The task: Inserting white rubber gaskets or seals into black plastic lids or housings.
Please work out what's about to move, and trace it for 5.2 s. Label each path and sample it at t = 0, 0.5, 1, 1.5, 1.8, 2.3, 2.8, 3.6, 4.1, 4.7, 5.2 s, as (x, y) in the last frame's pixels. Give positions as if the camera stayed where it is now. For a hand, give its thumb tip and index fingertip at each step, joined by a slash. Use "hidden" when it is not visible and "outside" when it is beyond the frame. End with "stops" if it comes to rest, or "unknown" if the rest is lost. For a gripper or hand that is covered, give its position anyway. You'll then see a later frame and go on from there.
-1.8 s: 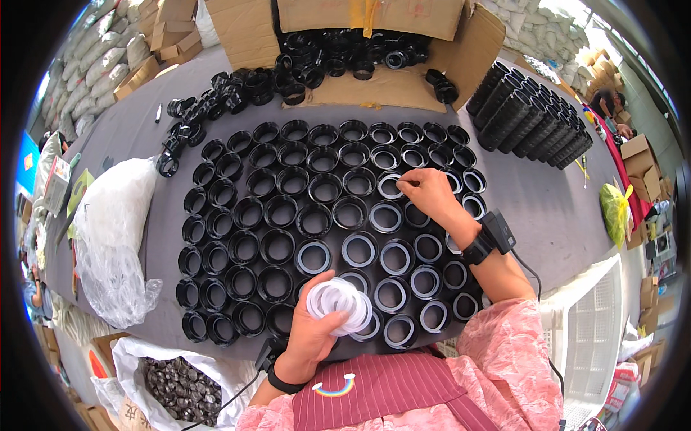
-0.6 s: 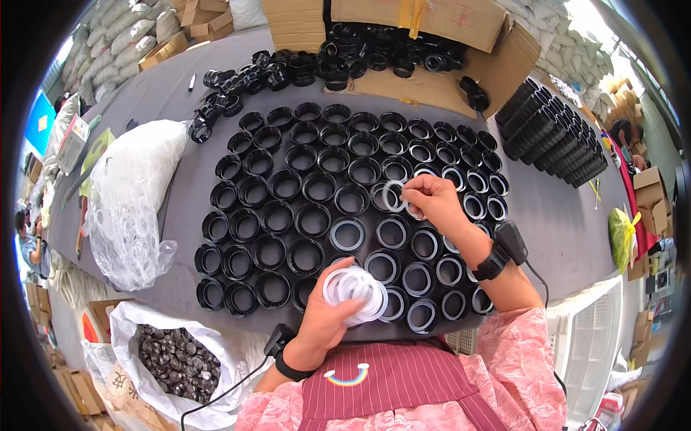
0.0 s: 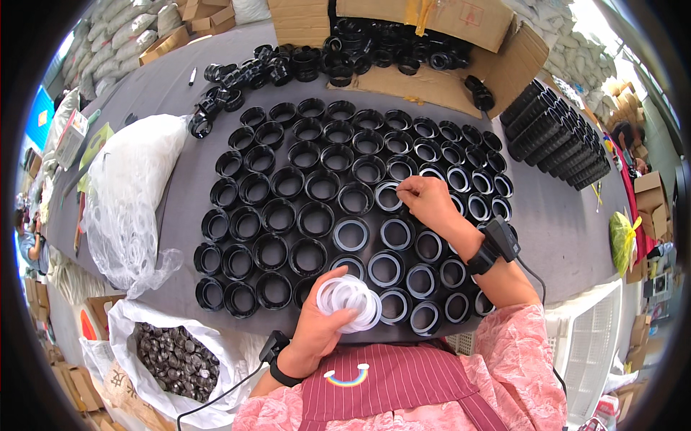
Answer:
bunch of white gaskets: (349, 303) (358, 298) (353, 301) (358, 306) (354, 304) (362, 298) (360, 296) (352, 301) (347, 293) (361, 288) (350, 296)
white rubber gasket: hidden hidden (373, 224) (357, 196) stops
white rubber gasket: hidden hidden hidden hidden hidden hidden (375, 291) (418, 212) (404, 167) stops
white rubber gasket: hidden hidden hidden hidden hidden hidden hidden hidden hidden (353, 270) (399, 177)
left hand: (357, 312)/(344, 268) (366, 309)/(349, 260) (361, 317)/(348, 268) (365, 322)/(355, 275) (362, 320)/(350, 272) (369, 311)/(356, 267) (361, 299)/(350, 268) (352, 304)/(339, 271) (347, 295)/(335, 265) (363, 292)/(354, 260) (352, 296)/(342, 266)
right hand: (403, 194)/(401, 192) (372, 280)/(372, 273) (391, 215)/(389, 217) (371, 193)/(369, 191) (368, 195)/(370, 193) (378, 279)/(379, 276) (393, 288)/(392, 285) (435, 205)/(432, 203) (416, 163)/(415, 164) (367, 263)/(369, 258) (400, 171)/(397, 171)

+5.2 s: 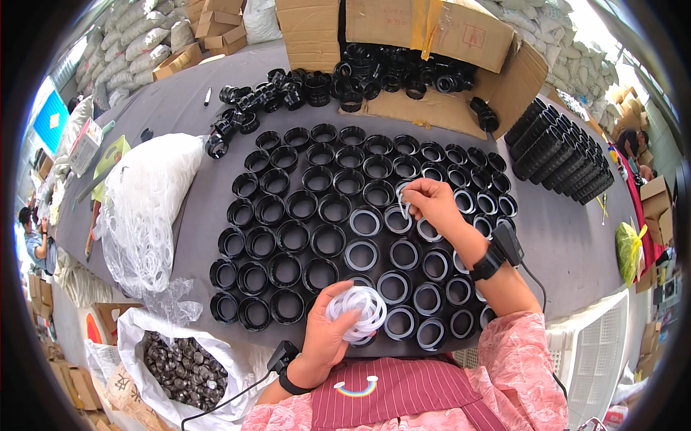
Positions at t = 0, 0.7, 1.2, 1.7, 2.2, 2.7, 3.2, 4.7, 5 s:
bunch of white gaskets: (357, 312) (350, 311) (360, 306) (372, 309) (352, 302) (355, 292) (389, 302) (369, 296) (372, 288)
white rubber gasket: (404, 200) (375, 195) stops
white rubber gasket: hidden hidden (367, 292) (414, 194) (374, 166) stops
white rubber gasket: hidden hidden hidden hidden hidden hidden (388, 286) (403, 169) (404, 166)
left hand: (359, 312)/(350, 284) (352, 312)/(342, 282) (367, 309)/(353, 276) (377, 315)/(362, 279) (359, 308)/(341, 273) (364, 300)/(346, 264) (397, 315)/(380, 267) (372, 303)/(363, 265) (374, 296)/(362, 255)
right hand: (405, 195)/(402, 195) (386, 188)/(386, 184) (385, 288)/(385, 283) (427, 193)/(424, 194) (387, 161)/(386, 162) (376, 206)/(381, 210) (403, 277)/(401, 273) (417, 164)/(418, 161) (402, 179)/(406, 181)

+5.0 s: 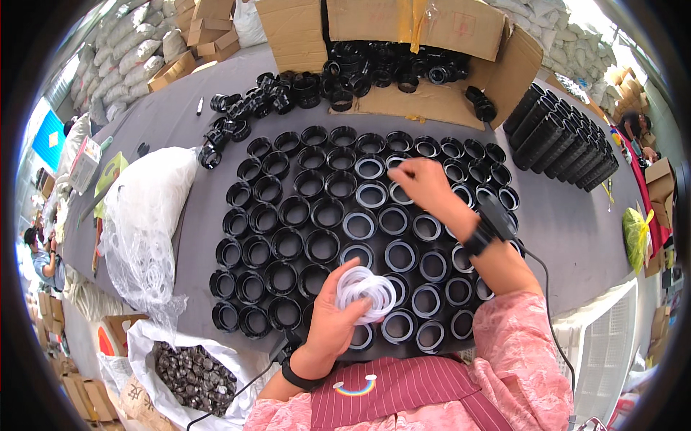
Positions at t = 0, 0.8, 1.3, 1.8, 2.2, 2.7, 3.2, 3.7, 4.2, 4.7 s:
bunch of white gaskets: (366, 294) (383, 297) (386, 297) (386, 296) (383, 296) (371, 300) (361, 302) (372, 288) (389, 289) (385, 289)
white rubber gasket: hidden (407, 290) (405, 289) (397, 291) (398, 290) (449, 173) (423, 171) stops
white rubber gasket: hidden hidden hidden hidden hidden hidden hidden hidden (412, 282) (443, 211)
left hand: (368, 302)/(355, 261) (395, 308)/(379, 262) (390, 307)/(380, 261) (390, 305)/(379, 262) (391, 302)/(380, 265) (377, 306)/(366, 270) (368, 307)/(359, 274) (378, 292)/(364, 258) (398, 291)/(387, 262) (394, 289)/(384, 262)
right hand: (394, 179)/(399, 180) (418, 272)/(417, 277) (416, 273)/(417, 276) (406, 282)/(406, 285) (415, 280)/(416, 281) (460, 170)/(460, 172) (433, 166)/(433, 167) (402, 231)/(405, 234) (427, 268)/(422, 273) (465, 210)/(460, 214)

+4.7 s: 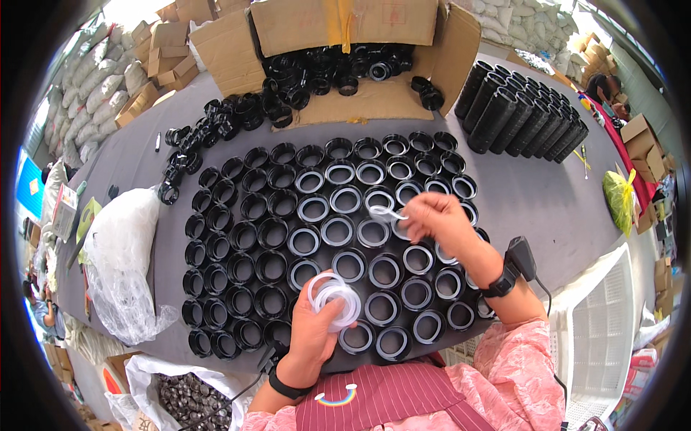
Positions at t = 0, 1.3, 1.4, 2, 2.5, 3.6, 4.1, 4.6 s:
bunch of white gaskets: (335, 301) (343, 303) (342, 304) (347, 306) (348, 303) (362, 294) (373, 305) (362, 304)
white rubber gasket: (388, 213) (403, 168) stops
white rubber gasket: hidden hidden hidden (394, 260) (435, 163) hidden (430, 164) (430, 164)
white rubber gasket: hidden hidden hidden hidden hidden hidden (409, 232) (461, 162)
left hand: (343, 300)/(332, 273) (349, 307)/(338, 277) (350, 307)/(340, 276) (341, 295)/(344, 275) (344, 291)/(344, 273) (365, 290)/(360, 265) (380, 301)/(372, 270) (367, 298)/(359, 269)
right hand: (410, 209)/(406, 213) (386, 208)/(389, 207) (374, 231)/(377, 230) (407, 250)/(406, 250) (443, 161)/(441, 158) (415, 179)/(417, 178) (424, 223)/(423, 227) (472, 160)/(473, 159)

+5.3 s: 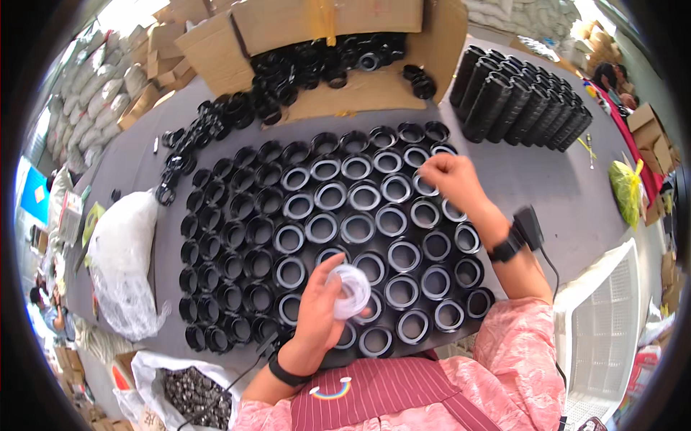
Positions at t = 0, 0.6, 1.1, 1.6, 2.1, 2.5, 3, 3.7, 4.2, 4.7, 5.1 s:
bunch of white gaskets: (348, 291) (352, 285) (337, 291) (329, 290) (329, 291) (331, 290) (329, 289) (340, 273) (325, 267) (319, 282) (324, 282)
white rubber gasket: hidden (362, 274) (413, 176) (433, 130) (438, 129) (438, 130) (432, 128) stops
white rubber gasket: hidden hidden hidden hidden hidden hidden hidden hidden (352, 237) (409, 126) (405, 132)
left hand: (334, 279)/(337, 259) (347, 283)/(342, 255) (336, 286)/(328, 260) (327, 284)/(320, 262) (327, 285)/(319, 264) (329, 284)/(320, 263) (328, 283)/(319, 263) (336, 268)/(330, 247) (322, 263)/(317, 247) (318, 275)/(311, 258) (321, 277)/(315, 260)
right hand: (425, 174)/(425, 175) (372, 265)/(373, 264) (427, 168)/(425, 169) (445, 130)/(446, 133) (449, 132)/(451, 127) (450, 132)/(450, 130) (441, 127)/(441, 126) (399, 164)/(400, 164) (365, 224)/(368, 224) (422, 124)/(422, 125) (417, 127)/(417, 126)

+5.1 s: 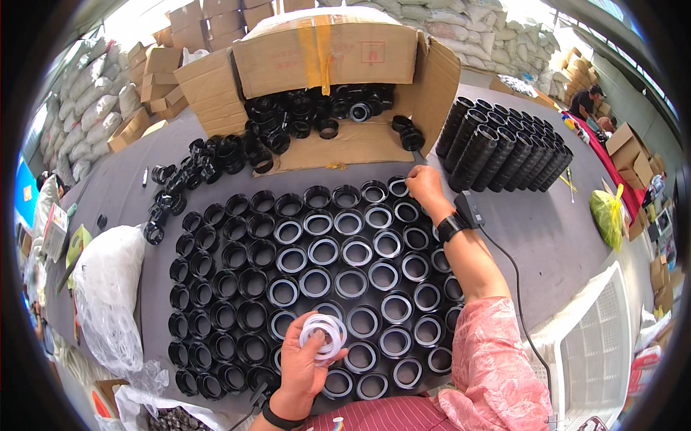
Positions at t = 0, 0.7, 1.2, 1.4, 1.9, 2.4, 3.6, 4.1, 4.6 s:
bunch of white gaskets: (323, 337) (323, 331) (324, 337) (323, 337) (306, 349) (308, 348) (307, 349) (284, 355) (288, 350)
white rubber gasket: hidden hidden (319, 332) (325, 323) (381, 200) (375, 190) (357, 200) stops
white rubber gasket: hidden hidden hidden hidden hidden hidden (289, 349) (345, 220) (347, 195)
left hand: (321, 333)/(314, 315) (316, 324)/(317, 308) (305, 326)/(314, 312) (310, 327)/(314, 313) (296, 343)/(293, 325) (299, 342)/(297, 325) (286, 338)/(294, 324) (263, 346)/(269, 333) (264, 343)/(271, 331)
right hand: (410, 180)/(410, 180) (336, 324)/(338, 309) (338, 322)/(343, 321) (340, 314)/(343, 311) (392, 198)/(391, 197) (385, 182)/(384, 180) (316, 327)/(317, 324) (357, 207)/(357, 209) (359, 190)/(357, 188)

